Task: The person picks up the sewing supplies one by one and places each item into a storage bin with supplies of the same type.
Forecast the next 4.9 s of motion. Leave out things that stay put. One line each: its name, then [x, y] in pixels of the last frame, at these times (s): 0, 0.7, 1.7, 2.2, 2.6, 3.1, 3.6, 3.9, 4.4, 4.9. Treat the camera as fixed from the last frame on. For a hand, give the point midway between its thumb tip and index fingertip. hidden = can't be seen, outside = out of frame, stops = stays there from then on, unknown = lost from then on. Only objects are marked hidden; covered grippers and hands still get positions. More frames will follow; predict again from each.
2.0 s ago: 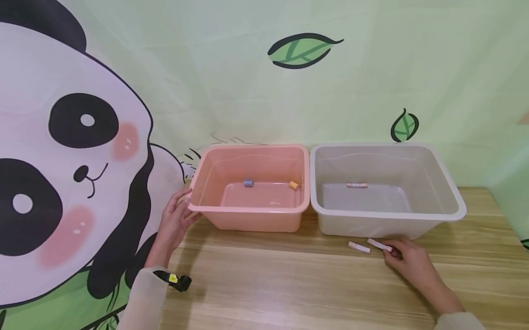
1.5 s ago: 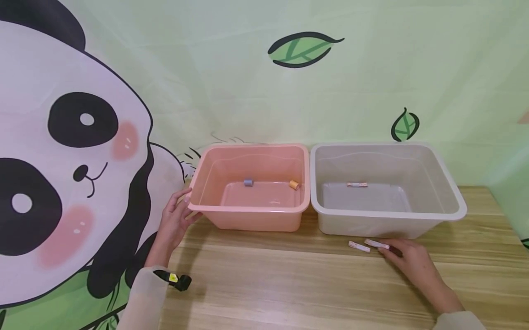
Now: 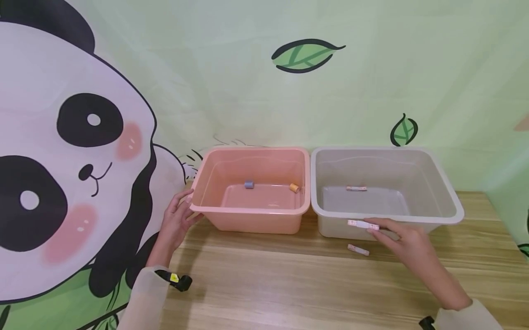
pink and white small tube: [363, 225] [368, 202] [369, 169] [368, 162] [365, 156] [364, 151] [363, 148] [361, 150] [337, 202] [337, 202]
right hand: [358, 222] [363, 203] [362, 173] [361, 166] [359, 159] [356, 153] [355, 149] [352, 153] [348, 154] [347, 157]

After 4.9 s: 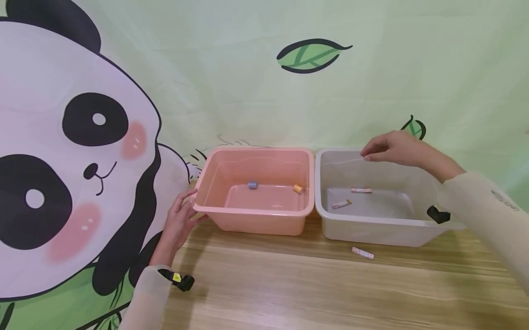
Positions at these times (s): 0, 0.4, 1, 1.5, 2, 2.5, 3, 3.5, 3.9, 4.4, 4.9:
right hand: [353, 158] [356, 168] [368, 186] [368, 193] [370, 213] [370, 230] [367, 237] [364, 242] [363, 244] [361, 248] [358, 250]

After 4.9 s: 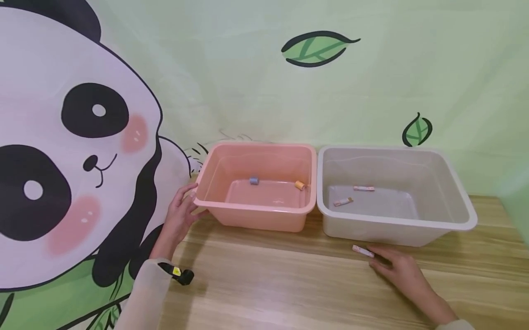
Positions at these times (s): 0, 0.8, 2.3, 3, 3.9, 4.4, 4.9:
pink and white small tube: [363, 251] [363, 252] [368, 248] [369, 244] [373, 236] [379, 224] [384, 209]
right hand: [359, 249] [357, 245] [362, 244] [366, 241] [370, 233] [375, 223] [379, 209]

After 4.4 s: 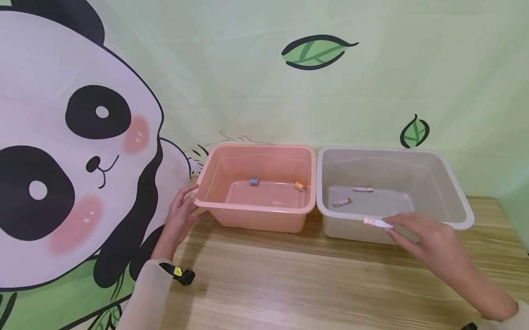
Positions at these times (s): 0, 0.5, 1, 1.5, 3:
pink and white small tube: [378, 223] [382, 208] [379, 191] [375, 184] [361, 159]
right hand: [374, 223] [378, 208] [376, 193] [371, 186] [353, 159]

